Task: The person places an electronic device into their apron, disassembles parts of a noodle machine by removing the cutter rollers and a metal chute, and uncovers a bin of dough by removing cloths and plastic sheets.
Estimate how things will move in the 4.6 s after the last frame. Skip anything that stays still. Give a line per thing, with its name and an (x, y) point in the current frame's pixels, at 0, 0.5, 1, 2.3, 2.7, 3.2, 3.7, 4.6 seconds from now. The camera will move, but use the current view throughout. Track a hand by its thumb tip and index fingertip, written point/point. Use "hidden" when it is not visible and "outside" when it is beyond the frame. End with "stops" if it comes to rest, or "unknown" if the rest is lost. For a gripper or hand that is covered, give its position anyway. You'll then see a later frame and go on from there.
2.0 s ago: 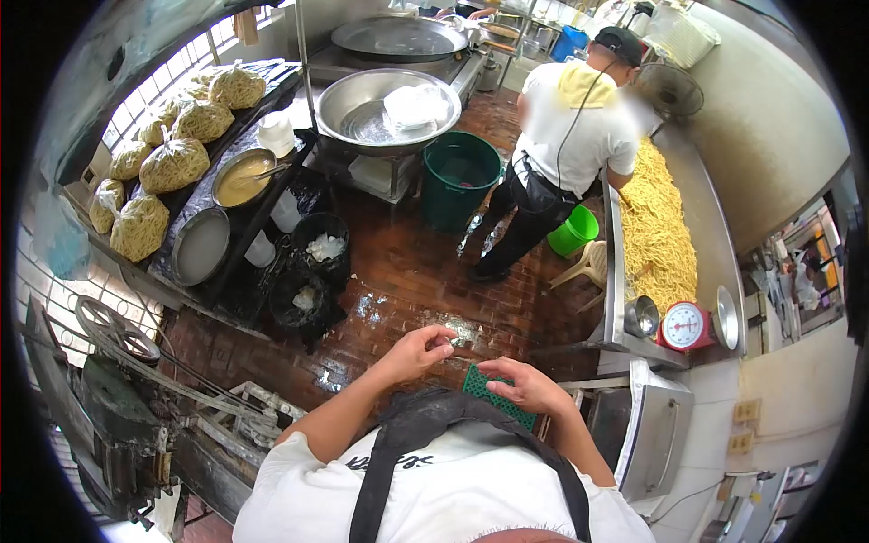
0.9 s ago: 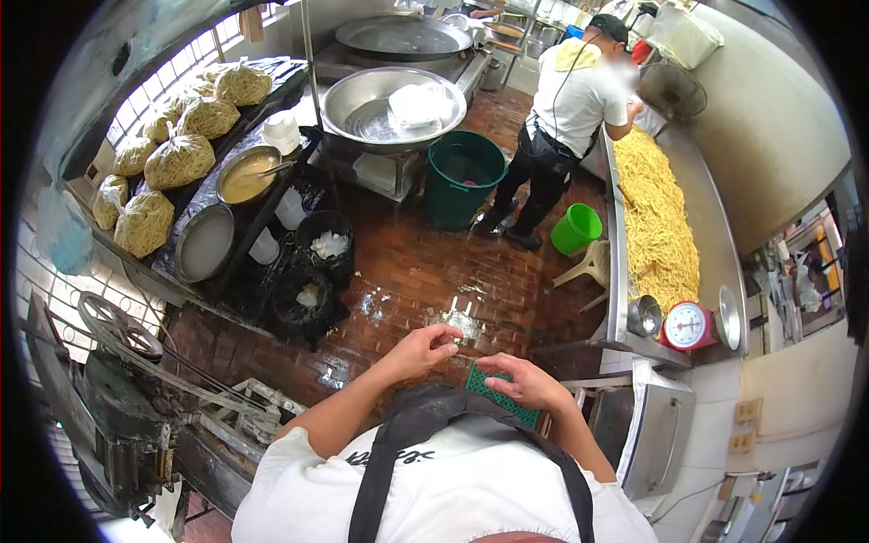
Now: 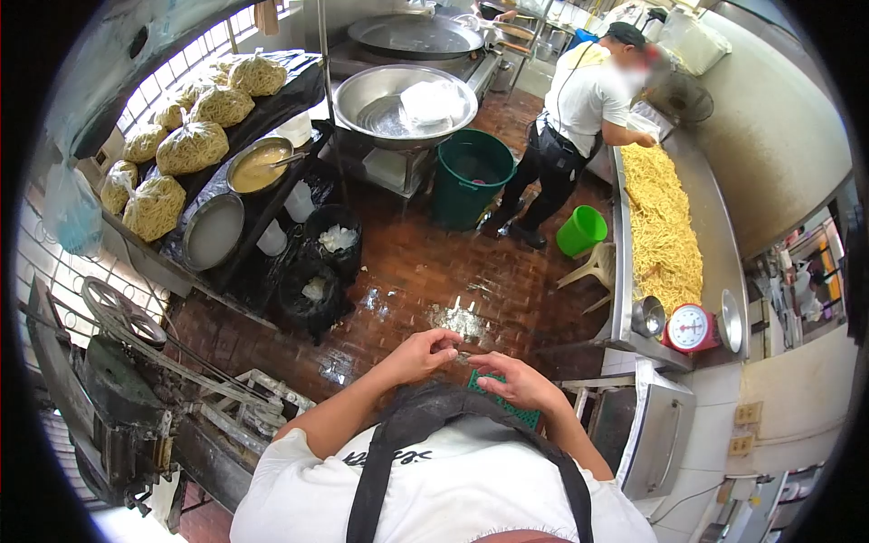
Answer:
left hand: (455, 353)/(458, 342) (445, 360)/(448, 348) (443, 363)/(446, 351) (444, 366)/(447, 354) (445, 369)/(447, 358) (452, 371)/(455, 359) (463, 370)/(465, 359) (466, 368)/(470, 357)
right hand: (480, 383)/(471, 362) (471, 390)/(463, 369) (467, 397)/(458, 374) (461, 397)/(453, 376) (461, 398)/(452, 379) (466, 398)/(457, 380) (475, 396)/(466, 380) (481, 390)/(470, 375)

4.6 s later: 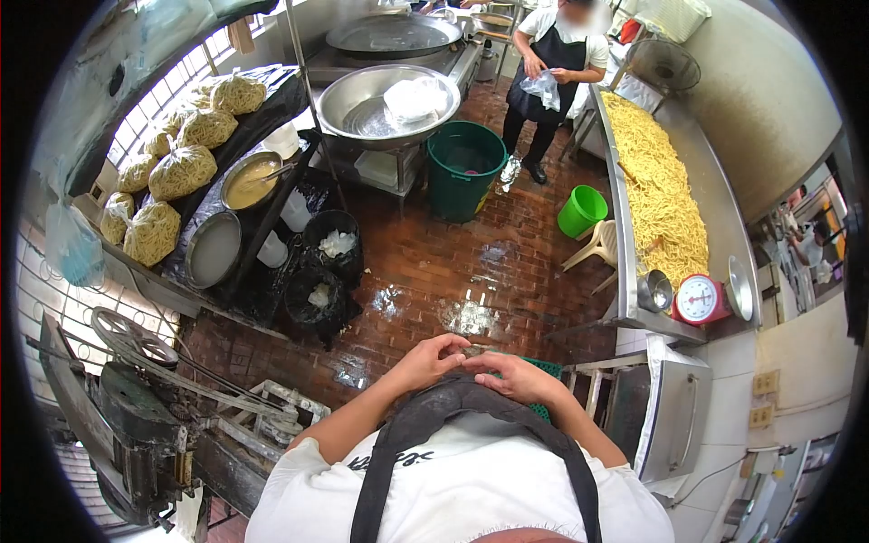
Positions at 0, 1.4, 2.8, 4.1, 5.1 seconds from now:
left hand: (461, 358)/(466, 347) (480, 353)/(479, 342) outside outside outside
right hand: (477, 380)/(465, 365) (498, 375)/(485, 362) outside outside (393, 541)/(387, 538)

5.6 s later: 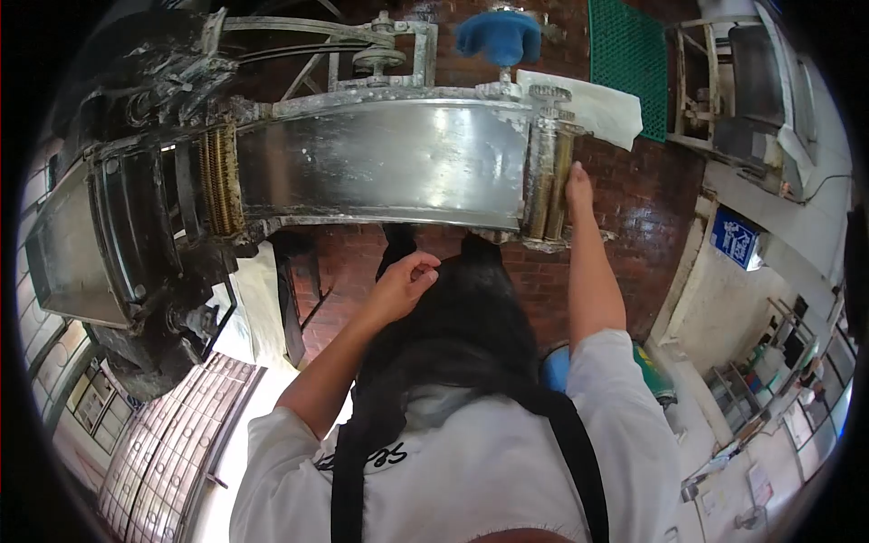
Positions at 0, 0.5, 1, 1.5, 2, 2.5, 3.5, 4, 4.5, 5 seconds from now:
brass grooved cutter roller assembly: (223, 179) (223, 179) (223, 179) (217, 159) stops
left hand: (434, 274)/(434, 264) (352, 245)/(355, 235) (207, 187)/(194, 186) (203, 173)/(200, 179) stops
right hand: (577, 162)/(572, 165) (202, 393)/(208, 355) (278, 148)/(263, 133) (264, 120)/(263, 101) (256, 111)/(258, 105) (251, 99)/(257, 119) (293, 154)/(296, 159) (346, 174)/(349, 178) (359, 177)/(361, 180) (304, 155)/(310, 155)

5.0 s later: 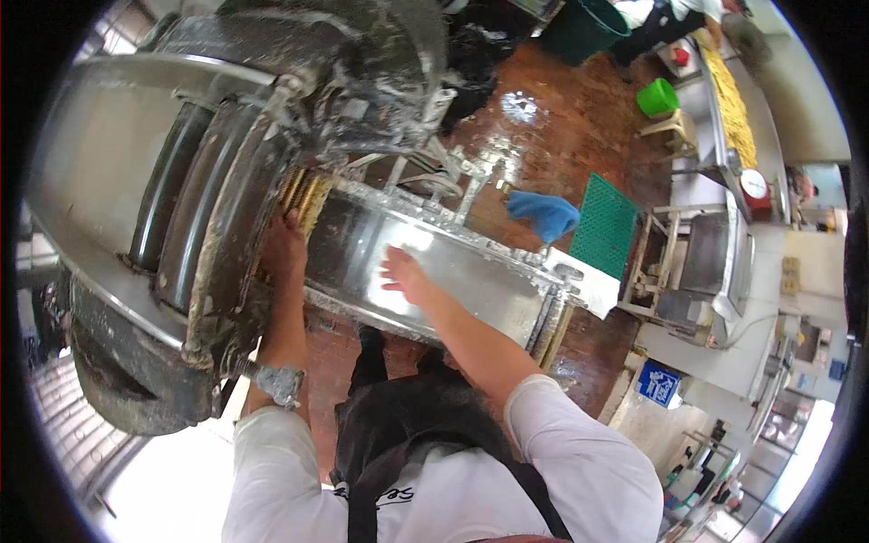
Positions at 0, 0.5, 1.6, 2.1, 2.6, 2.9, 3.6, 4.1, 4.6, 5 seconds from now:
right hand: (387, 253)/(382, 253) (401, 283)/(396, 282) (306, 349)/(292, 339) (309, 348)/(296, 334) (577, 163)/(616, 161) (597, 175)/(615, 167) (391, 324)/(387, 304) (388, 323)/(385, 304) (392, 327)/(389, 305) (347, 338)/(337, 312)

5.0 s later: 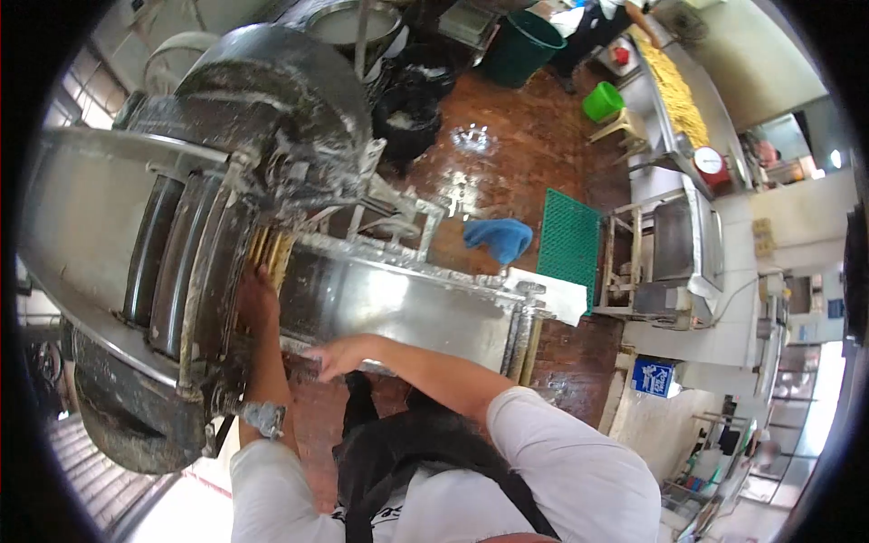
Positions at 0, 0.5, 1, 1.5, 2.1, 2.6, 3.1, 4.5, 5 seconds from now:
right hand: (324, 377)/(313, 355) (297, 358)/(290, 320) (306, 371)/(302, 329) (558, 167)/(595, 168) (640, 149)/(664, 168) (631, 154)/(655, 169) (622, 158)/(644, 170) (314, 368)/(309, 333) (292, 337)/(287, 307)

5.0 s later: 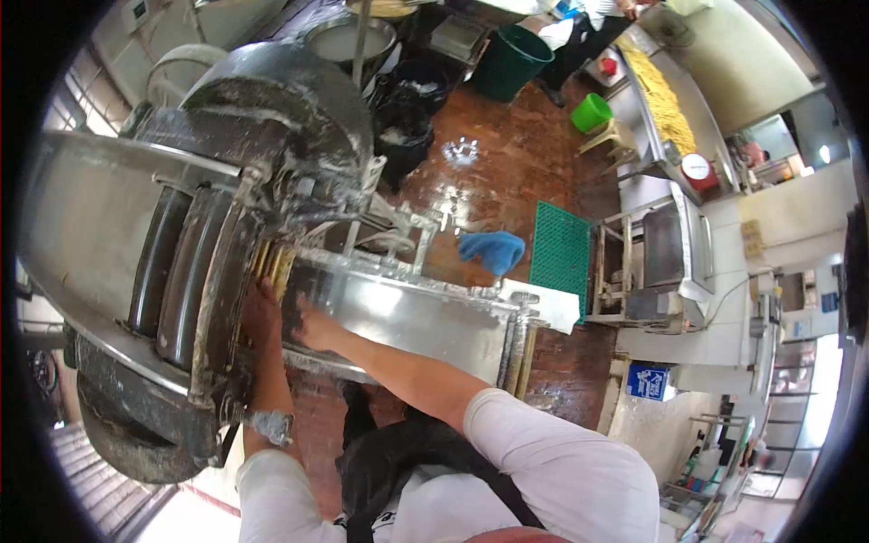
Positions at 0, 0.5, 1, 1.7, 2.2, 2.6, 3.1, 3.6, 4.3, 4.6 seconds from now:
brass grooved cutter roller assembly: (273, 273) (273, 272) (273, 278) (283, 298) (317, 305) (407, 329) (414, 325) (404, 323) (422, 326) (412, 341)
left hand: (267, 277)/(252, 275) (266, 278)/(248, 277) (256, 280)/(247, 284) (270, 264)/(261, 274) (309, 271)/(297, 279) (399, 299)/(390, 305) (395, 296)/(399, 310) (390, 287)/(385, 299) (409, 304)/(424, 313) (388, 307)/(394, 313)
right hand: (294, 348)/(288, 319) (292, 348)/(296, 311) (300, 335)/(301, 326) (302, 273)/(283, 274) (334, 286)/(315, 286) (425, 314)/(415, 320) (411, 320)/(421, 314) (415, 313)/(430, 299) (405, 326)/(410, 307) (430, 322)/(439, 314)

